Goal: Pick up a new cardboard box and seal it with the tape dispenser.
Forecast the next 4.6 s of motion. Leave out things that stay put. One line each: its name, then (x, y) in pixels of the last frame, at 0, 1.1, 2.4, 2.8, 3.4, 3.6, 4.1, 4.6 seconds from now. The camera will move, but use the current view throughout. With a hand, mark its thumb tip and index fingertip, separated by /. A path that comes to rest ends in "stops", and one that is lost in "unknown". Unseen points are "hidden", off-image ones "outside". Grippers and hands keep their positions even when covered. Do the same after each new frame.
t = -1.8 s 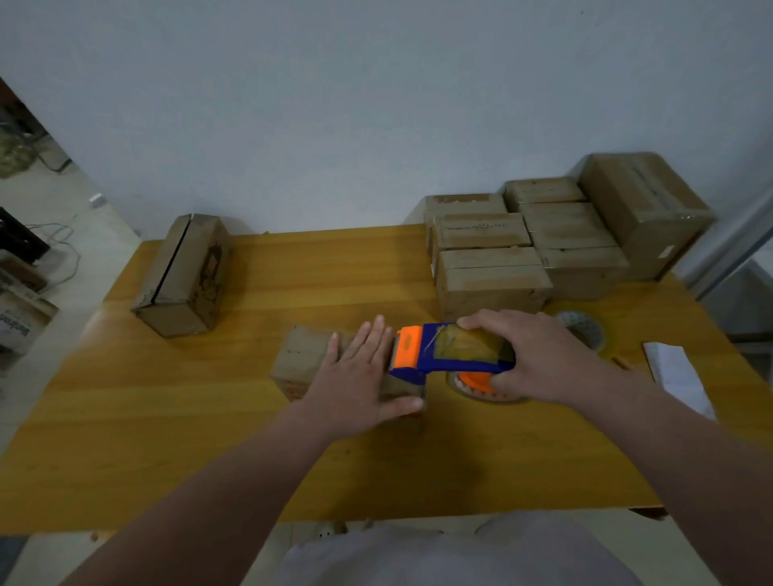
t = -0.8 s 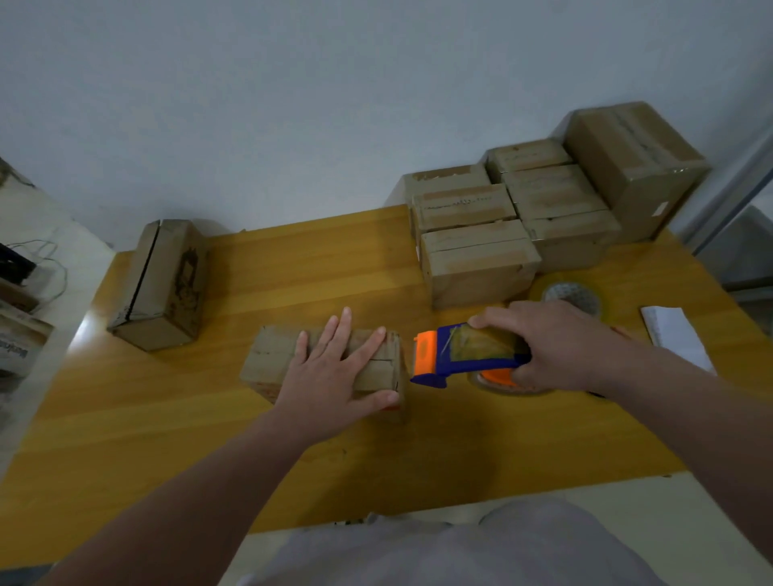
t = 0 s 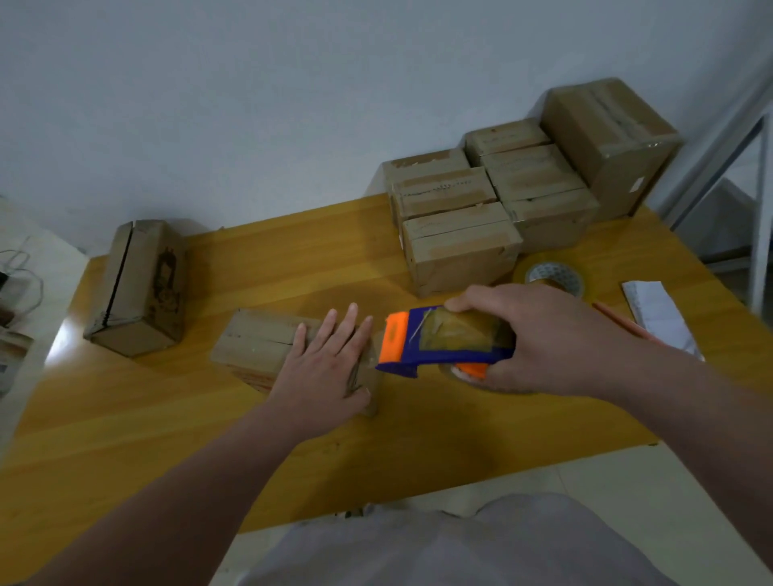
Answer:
cardboard box with red print: (296, 359) (294, 360) (304, 351) (313, 352) (300, 341) stops
orange and blue tape dispenser: (451, 342) (422, 353) (460, 352) (421, 331) (399, 294) (379, 296) (342, 319) (395, 351)
left hand: (371, 383)/(367, 311) (375, 394)/(372, 312) (356, 383)/(382, 313) (363, 346)/(318, 296) (340, 342)/(328, 277) (312, 295)/(313, 286) (284, 309)/(286, 311) (227, 384)/(234, 396)
right hand: (458, 375)/(438, 301) (412, 348)/(398, 324) (455, 374)/(455, 337) (438, 325)/(431, 301) (398, 322)/(419, 264) (390, 326)/(392, 262) (368, 356)/(336, 276) (421, 382)/(375, 317)

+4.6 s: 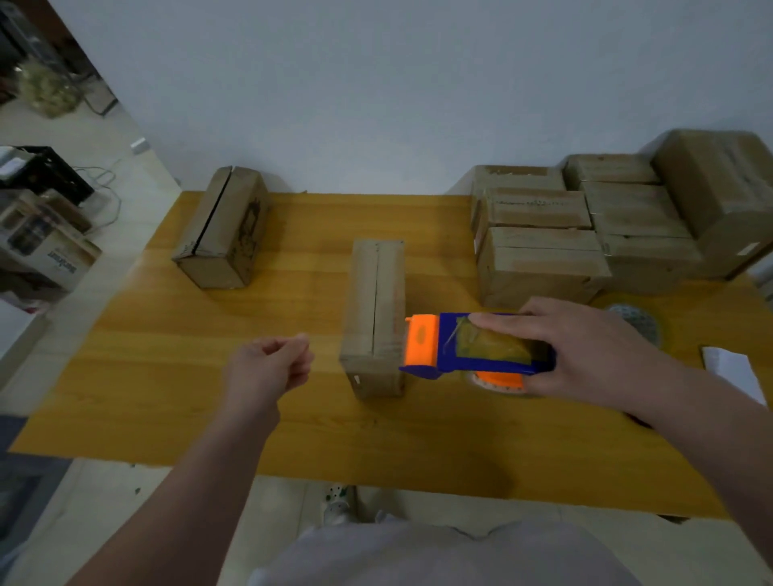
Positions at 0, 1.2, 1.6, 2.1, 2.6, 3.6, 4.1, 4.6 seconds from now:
cardboard box with red print: (374, 314) (370, 314) (362, 310) (368, 311) (373, 312) (367, 313) (359, 300) (345, 343)
orange and blue tape dispenser: (479, 348) (453, 370) (433, 372) (480, 370) (449, 372) (492, 388) (465, 420) (465, 420)
left hand: (302, 336)/(306, 349) (330, 350)/(343, 345) (386, 389)/(367, 328) (393, 398)/(378, 333) (399, 402)/(383, 331) (349, 374)/(378, 329) (326, 333)/(337, 328) (375, 266)/(376, 250)
right hand: (497, 385)/(468, 310) (462, 403)/(451, 331) (437, 405)/(433, 333) (486, 409)/(466, 336) (438, 376)/(412, 333) (496, 422)/(473, 380) (413, 341)/(405, 293) (396, 312)/(387, 286)

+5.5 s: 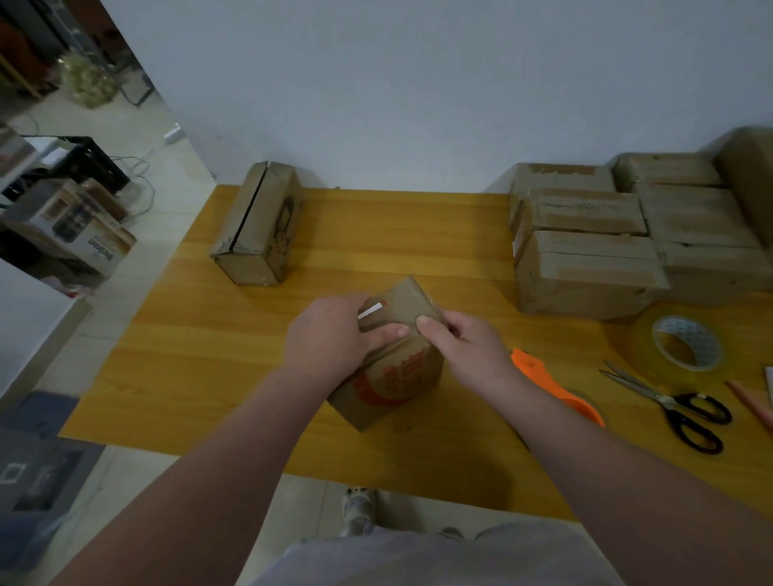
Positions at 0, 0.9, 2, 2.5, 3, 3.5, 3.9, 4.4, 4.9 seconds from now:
cardboard box with red print: (386, 353) (386, 356) (387, 351) (383, 358) (383, 343) (382, 312) (401, 301) (390, 299) (394, 300)
orange and blue tape dispenser: (553, 393) (553, 393) (553, 393) (553, 393) (553, 393) (553, 393) (553, 393) (519, 380) (494, 345)
left hand: (405, 321)/(373, 312) (412, 321)/(417, 273) (382, 385)/(398, 344) (381, 389)/(390, 340) (392, 375)/(378, 259) (331, 322)/(355, 244) (386, 281)/(372, 242) (432, 359)/(433, 292) (404, 355)/(433, 310)
right hand: (420, 315)/(409, 317) (429, 278)/(427, 318) (408, 382)/(423, 265) (406, 390)/(394, 279) (410, 374)/(397, 267) (444, 367)/(452, 266) (409, 344)/(458, 272) (523, 416)/(533, 383) (514, 352)/(514, 317)

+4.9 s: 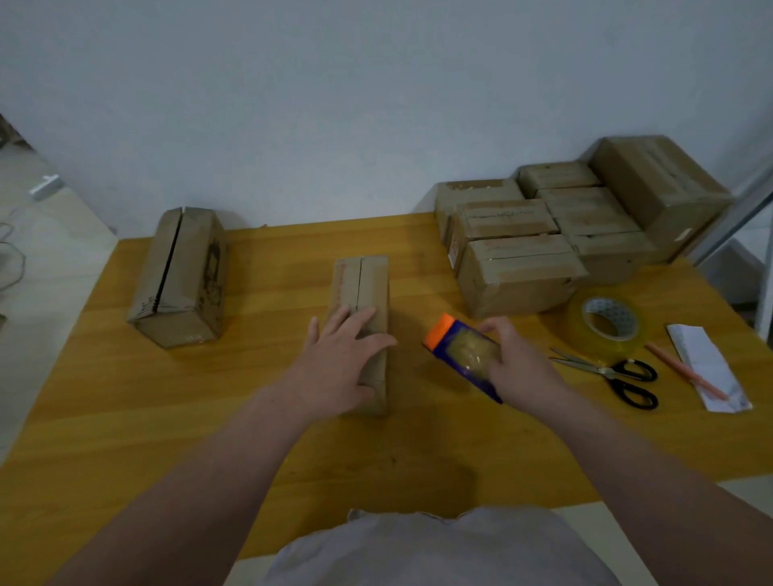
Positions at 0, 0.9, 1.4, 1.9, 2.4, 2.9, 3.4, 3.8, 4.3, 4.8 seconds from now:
cardboard box with red print: (359, 332) (354, 339) (354, 339) (354, 339) (354, 339) (354, 339) (345, 333) (334, 324) (344, 318) (344, 316)
orange and blue tape dispenser: (467, 356) (402, 329) (453, 372) (463, 380) (449, 383) (442, 387) (409, 390) (394, 390) (420, 380) (401, 385)
left hand: (379, 386)/(398, 334) (338, 330)/(339, 324) (293, 360)/(291, 375) (302, 368)/(304, 388) (314, 375)/(320, 395) (308, 366)/(292, 396) (281, 366)/(301, 372) (358, 392)/(356, 332) (363, 395)/(360, 333) (365, 401)/(361, 332)
right hand: (483, 359)/(474, 326) (412, 366)/(417, 287) (468, 413)/(456, 340) (479, 416)/(464, 346) (459, 414)/(449, 352) (452, 419)/(444, 356) (417, 425)/(417, 363) (401, 428)/(408, 367) (428, 426)/(421, 357) (405, 412)/(399, 368)

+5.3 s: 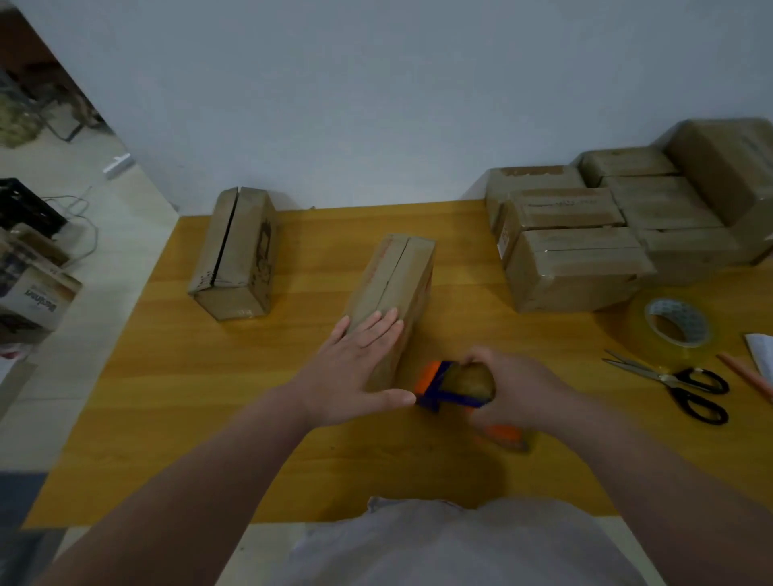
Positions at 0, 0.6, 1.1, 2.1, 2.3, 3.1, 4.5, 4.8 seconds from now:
cardboard box with red print: (389, 307) (390, 306) (382, 364) (389, 389) (390, 387) (394, 387) (398, 380) (401, 386)
orange and blue tape dispenser: (466, 391) (493, 371) (520, 398) stops
left hand: (415, 396)/(404, 314) (351, 350)/(358, 336) (364, 273)/(365, 279) (400, 329)/(402, 312) (403, 327)/(407, 311) (396, 328)/(374, 285) (391, 356)/(393, 344) (388, 355)/(389, 351)
right hand: (463, 418)/(457, 364) (478, 383)/(483, 346) (400, 322)/(412, 271) (423, 321)/(419, 316) (417, 313)/(415, 315) (402, 285)/(399, 298) (413, 391)/(391, 286) (426, 409)/(377, 296)

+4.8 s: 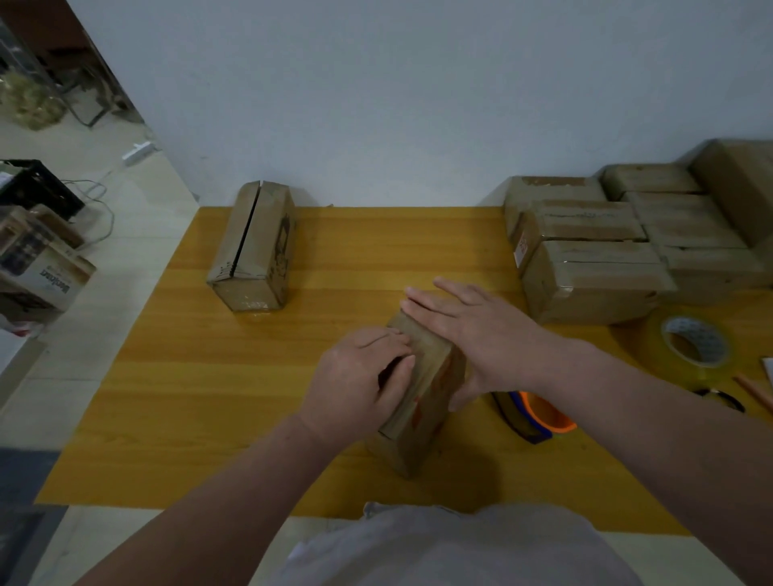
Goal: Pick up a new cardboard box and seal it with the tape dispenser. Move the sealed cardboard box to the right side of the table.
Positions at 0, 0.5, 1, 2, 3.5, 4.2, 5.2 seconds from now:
cardboard box with red print: (419, 387) (418, 390) (416, 383) (429, 267) (504, 206) stops
orange and blue tape dispenser: (531, 411) (531, 411) (531, 411) (531, 411) (531, 411) (505, 379) (436, 337)
cardboard box with black print: (252, 246) (252, 246) (252, 246) (252, 246) (277, 237) (403, 318) (446, 395)
left hand: (409, 354)/(408, 351) (420, 360)/(402, 355) (439, 380)/(412, 334) (370, 233)/(355, 183) (282, 282)/(251, 255) (378, 365)/(370, 311) (376, 406)/(407, 346)
right hand: (441, 410)/(398, 296) (441, 406)/(393, 292) (441, 387)/(396, 292) (460, 280)/(468, 207) (417, 240)/(423, 228) (509, 388)/(522, 363) (440, 370)/(438, 309)

